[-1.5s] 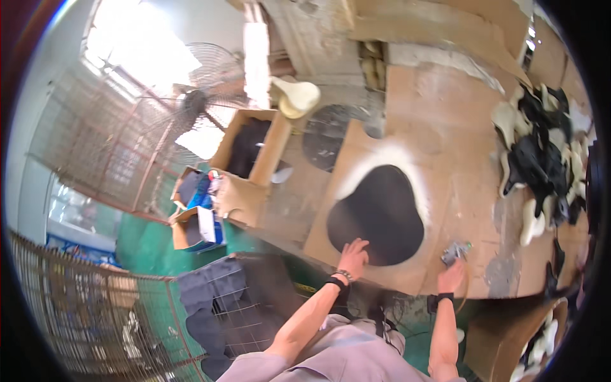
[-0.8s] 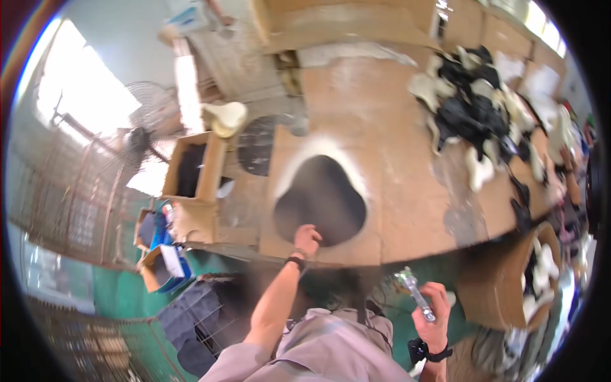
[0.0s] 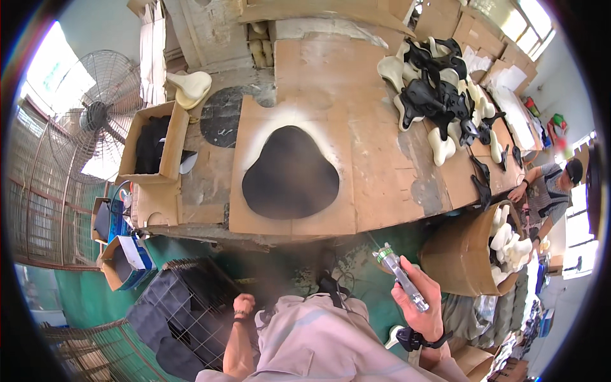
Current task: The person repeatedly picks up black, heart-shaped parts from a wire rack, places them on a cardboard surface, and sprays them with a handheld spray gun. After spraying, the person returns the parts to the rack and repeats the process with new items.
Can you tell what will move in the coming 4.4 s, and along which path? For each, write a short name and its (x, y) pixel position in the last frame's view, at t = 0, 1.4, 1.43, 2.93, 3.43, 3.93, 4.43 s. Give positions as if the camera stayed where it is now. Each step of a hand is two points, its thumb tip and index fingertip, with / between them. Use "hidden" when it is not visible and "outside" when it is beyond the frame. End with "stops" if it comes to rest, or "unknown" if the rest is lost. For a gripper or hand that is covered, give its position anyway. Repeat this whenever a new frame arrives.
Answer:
metal spray gun: (401, 276) (417, 274) (415, 273) (398, 290) (399, 282) (405, 305) (404, 291)
left hand: (250, 302)/(251, 301) (279, 210)/(280, 190) (279, 209)/(280, 188) (243, 300)/(246, 295) (248, 244)/(246, 233) (252, 207)/(246, 199) (252, 208)/(248, 199)
right hand: (395, 291)/(403, 260) (410, 287)/(418, 257) (409, 286)/(417, 255) (398, 301)/(400, 267) (395, 295)/(401, 261) (405, 317)/(406, 285) (399, 306)/(405, 275)

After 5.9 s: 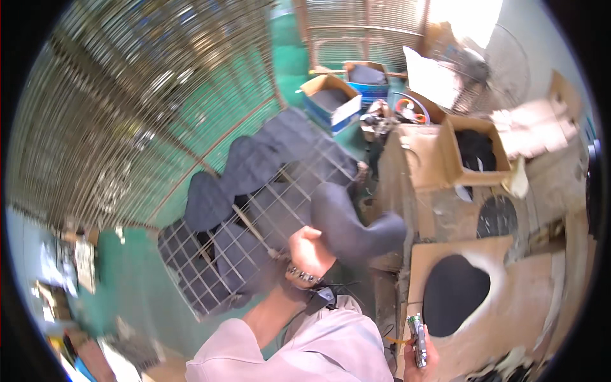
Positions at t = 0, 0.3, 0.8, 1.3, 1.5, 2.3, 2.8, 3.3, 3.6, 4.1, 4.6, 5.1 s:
metal spray gun: (418, 340) (402, 304) (354, 257) (365, 270) (396, 330) outside outside outside outside outside outside outside
black heart-shaped saddle cover: (351, 229) (240, 229) (156, 232) (173, 235) stops
left hand: (316, 229)/(335, 218) (209, 238)/(213, 226) (153, 255)/(157, 252) (305, 224)/(308, 221) (350, 257)/(354, 250) (337, 262)/(340, 257) (323, 259)/(324, 260) (331, 258)/(332, 256) (325, 258)/(326, 257) (333, 260)/(333, 261) (343, 258)/(345, 258) (424, 258)/(428, 254)
right hand: (409, 349)/(418, 333) (396, 314)/(399, 294) (349, 264)/(350, 249) (360, 274)/(365, 259) (385, 335)/(404, 319) outside outside outside outside outside outside outside

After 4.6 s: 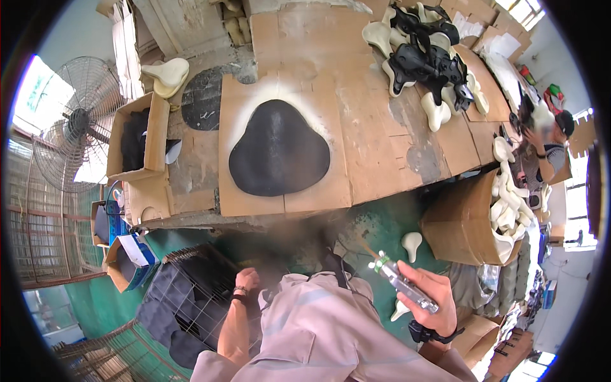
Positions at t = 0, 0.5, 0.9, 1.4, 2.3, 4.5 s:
metal spray gun: (404, 284) (392, 283) (419, 276) (417, 244) (339, 268) (351, 133)
black heart-shaped saddle cover: (279, 152) (279, 152) (281, 152) (295, 145) outside (309, 381)
left hand: (254, 272)/(255, 269) (240, 194)/(236, 189) (248, 187)/(243, 180) (246, 146)/(247, 137) outside/(269, 376) (289, 319)/(282, 316)
right hand: (402, 295)/(403, 262) (396, 292)/(396, 260) (417, 288)/(422, 255) (414, 253)/(414, 228) (347, 276)/(322, 264) (349, 157)/(348, 139)

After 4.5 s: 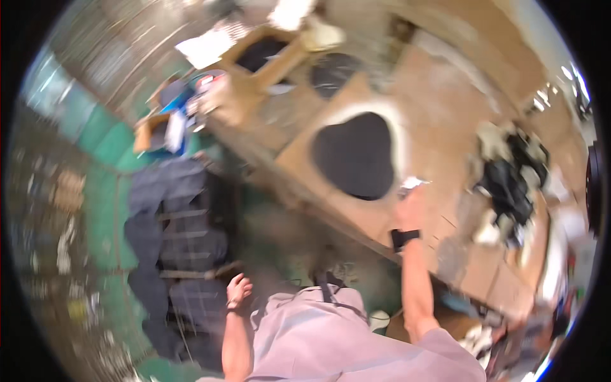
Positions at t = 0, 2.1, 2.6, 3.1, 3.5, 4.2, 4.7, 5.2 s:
metal spray gun: (411, 185) hidden hidden hidden hidden (397, 196) stops
wire drying rack: (177, 270) (195, 280) (187, 281) (185, 286) (143, 269) (146, 262) stops
right hand: (395, 201)/(405, 188) (206, 172)/(212, 178) (187, 168)/(193, 172) (184, 172)/(190, 172) (184, 166)/(192, 169) (302, 226)/(306, 226) (386, 220)/(394, 215) (400, 208)/(405, 203)

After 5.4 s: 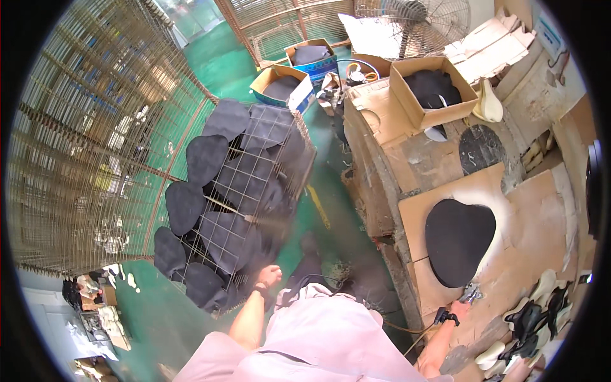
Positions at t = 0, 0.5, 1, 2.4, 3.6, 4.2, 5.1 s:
metal spray gun: (469, 295) (470, 309) (373, 248) (336, 213) (461, 357) (464, 381) (485, 361)
wire drying rack: (215, 199) (217, 197) (214, 194) (220, 177) (285, 177) stops
left hand: (280, 271)/(280, 267) (264, 217)/(261, 211) (252, 217)/(246, 213) (299, 184)/(290, 169) (289, 253)/(290, 253) (312, 240)/(313, 237) (320, 238)/(321, 236)
right hand: (459, 302)/(467, 301) (467, 311)/(467, 318) (390, 272)/(395, 272) (354, 246)/(365, 254) (412, 359)/(437, 348) (406, 371)/(434, 365) (419, 355)/(448, 347)

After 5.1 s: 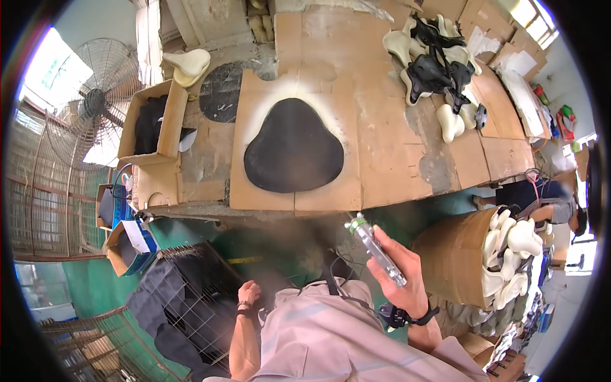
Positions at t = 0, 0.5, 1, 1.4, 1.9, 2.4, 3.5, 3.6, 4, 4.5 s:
metal spray gun: (375, 248) (408, 263) (393, 257) (406, 262) (412, 243) (396, 236) (383, 263) (398, 252) (403, 246) (398, 250)
left hand: (255, 284)/(254, 281) (261, 297)/(259, 295) (255, 280)/(255, 276) (263, 220)/(263, 214) (284, 159)/(290, 141) (268, 236)/(271, 233) (249, 219)/(248, 214) (246, 210)/(245, 207) (247, 216)/(244, 192) (250, 227)/(249, 204)
right hand: (372, 264)/(378, 228) (402, 278)/(409, 249) (390, 273)/(398, 235) (402, 272)/(408, 245) (410, 255)/(415, 226) (398, 249)/(399, 217) (385, 278)/(384, 244) (397, 267)/(401, 233) (403, 259)/(404, 227) (399, 263)/(400, 231)

